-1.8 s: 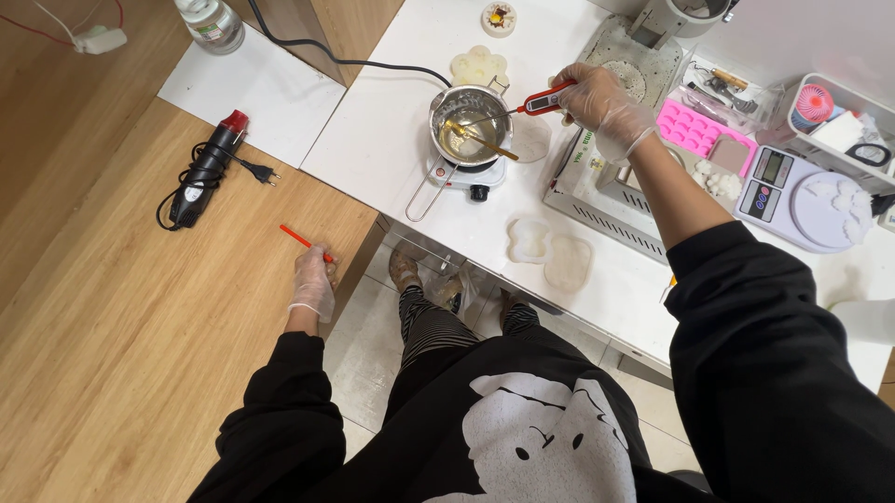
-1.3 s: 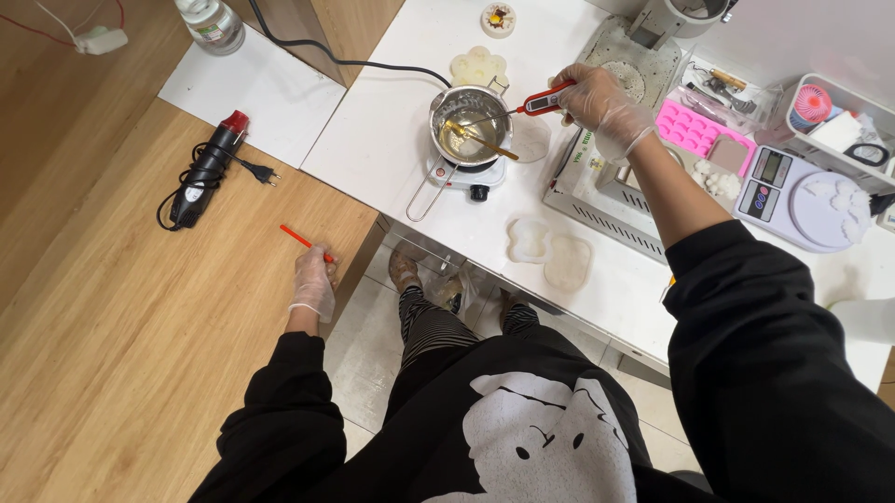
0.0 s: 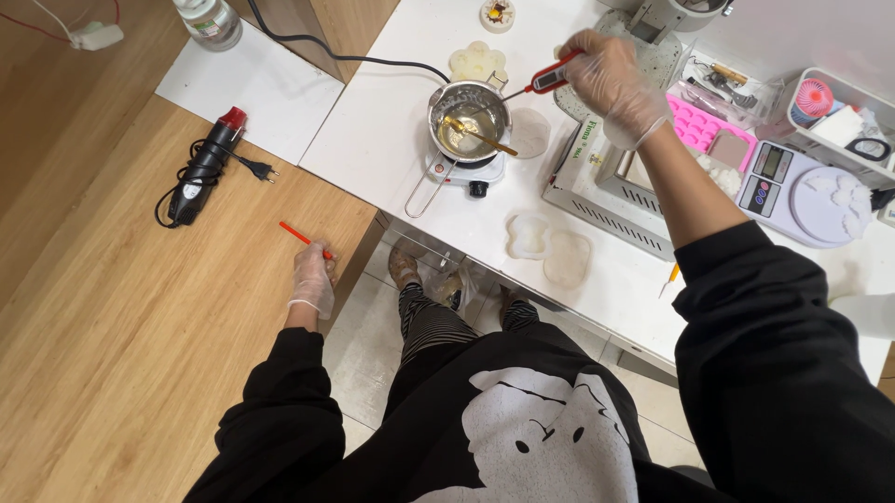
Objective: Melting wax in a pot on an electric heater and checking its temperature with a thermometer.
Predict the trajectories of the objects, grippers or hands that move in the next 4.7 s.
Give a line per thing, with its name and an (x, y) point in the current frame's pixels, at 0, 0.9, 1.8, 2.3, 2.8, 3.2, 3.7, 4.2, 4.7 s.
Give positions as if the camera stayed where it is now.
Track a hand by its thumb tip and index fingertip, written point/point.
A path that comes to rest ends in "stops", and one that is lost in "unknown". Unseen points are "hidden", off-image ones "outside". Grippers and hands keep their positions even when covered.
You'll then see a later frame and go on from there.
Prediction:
red digital probe thermometer: (551, 77) (495, 95) (490, 94) (491, 84) (485, 93) (491, 88) (485, 94) (490, 87) (482, 89)
right hand: (569, 62)/(561, 58) (507, 90)/(497, 81) (505, 90)/(492, 80) (506, 75)/(493, 68) (502, 87)/(488, 78) (502, 81)/(492, 71) (498, 92)/(487, 83) (498, 82)/(490, 72) (494, 85)/(484, 75)

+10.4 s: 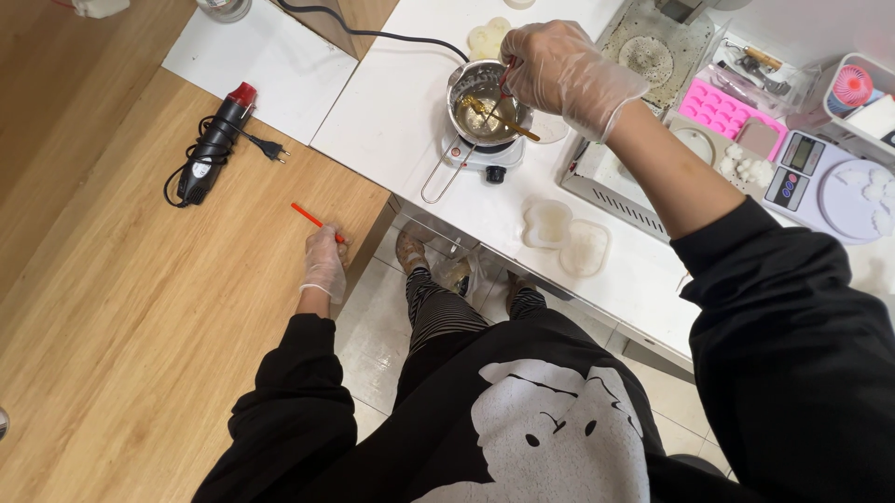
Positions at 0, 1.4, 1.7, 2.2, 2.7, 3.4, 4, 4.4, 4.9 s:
red digital probe thermometer: (508, 73) (514, 73) (509, 70) (509, 72) (514, 77) (502, 71) (514, 71) (526, 70) (578, 142)
right hand: (516, 65)/(511, 58) (522, 67)/(517, 58) (521, 66)/(514, 57) (518, 69)/(513, 59) (522, 69)/(517, 59) (517, 65)/(507, 57) (525, 65)/(518, 53) (544, 62)/(532, 57) (601, 144)/(595, 133)

